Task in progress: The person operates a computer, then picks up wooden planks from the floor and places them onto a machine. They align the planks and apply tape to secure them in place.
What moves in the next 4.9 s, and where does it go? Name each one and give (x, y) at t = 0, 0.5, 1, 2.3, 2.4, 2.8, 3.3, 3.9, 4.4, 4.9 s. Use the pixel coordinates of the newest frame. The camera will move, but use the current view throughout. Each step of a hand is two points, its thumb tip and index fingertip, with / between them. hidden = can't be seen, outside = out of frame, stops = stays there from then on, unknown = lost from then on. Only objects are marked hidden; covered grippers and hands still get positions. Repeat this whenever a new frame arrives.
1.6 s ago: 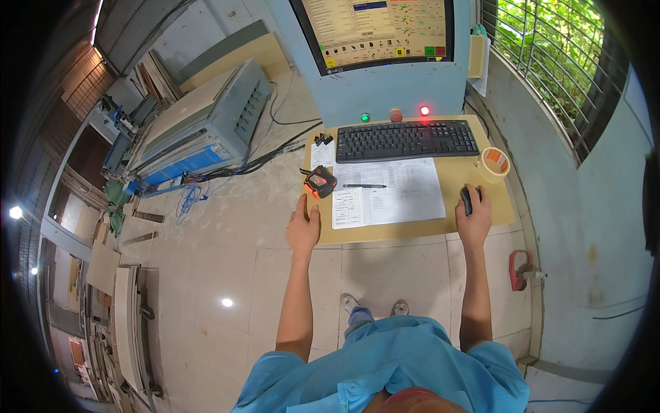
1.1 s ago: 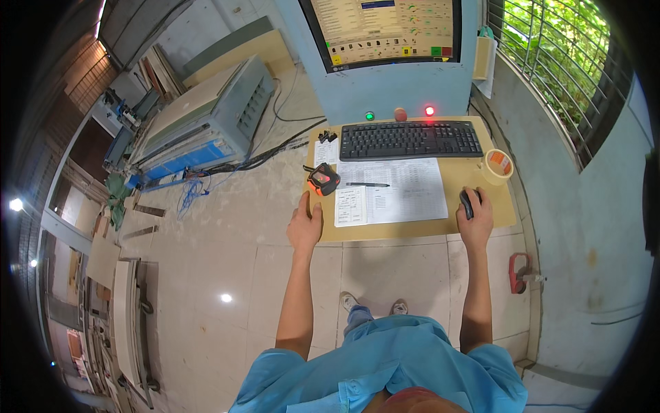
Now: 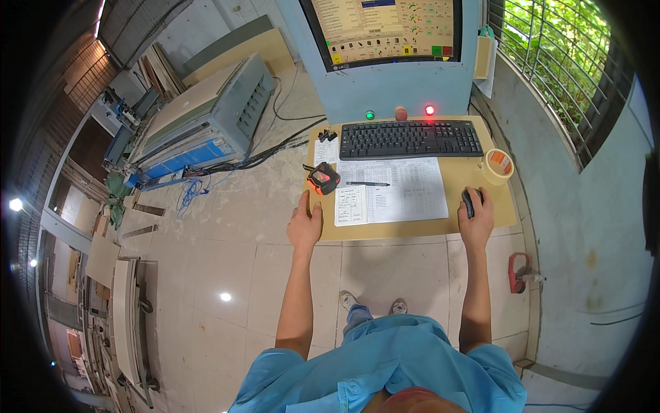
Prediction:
left hand: (318, 205)/(305, 191) (318, 205)/(306, 192) (316, 207)/(299, 195) (324, 312)/(328, 311) (326, 309)/(333, 309) (317, 308)/(326, 310) (296, 325)/(316, 331) (238, 272)/(247, 275) (195, 299)/(200, 301) (204, 299)/(208, 300)
right hand: (465, 206)/(471, 188) (466, 203)/(476, 184) (405, 308)/(408, 304) (378, 319)/(382, 318) (375, 314)/(379, 310) (385, 307)/(377, 300) (374, 297)/(368, 294) (285, 273)/(283, 272) (204, 242)/(207, 241) (175, 232)/(180, 232)

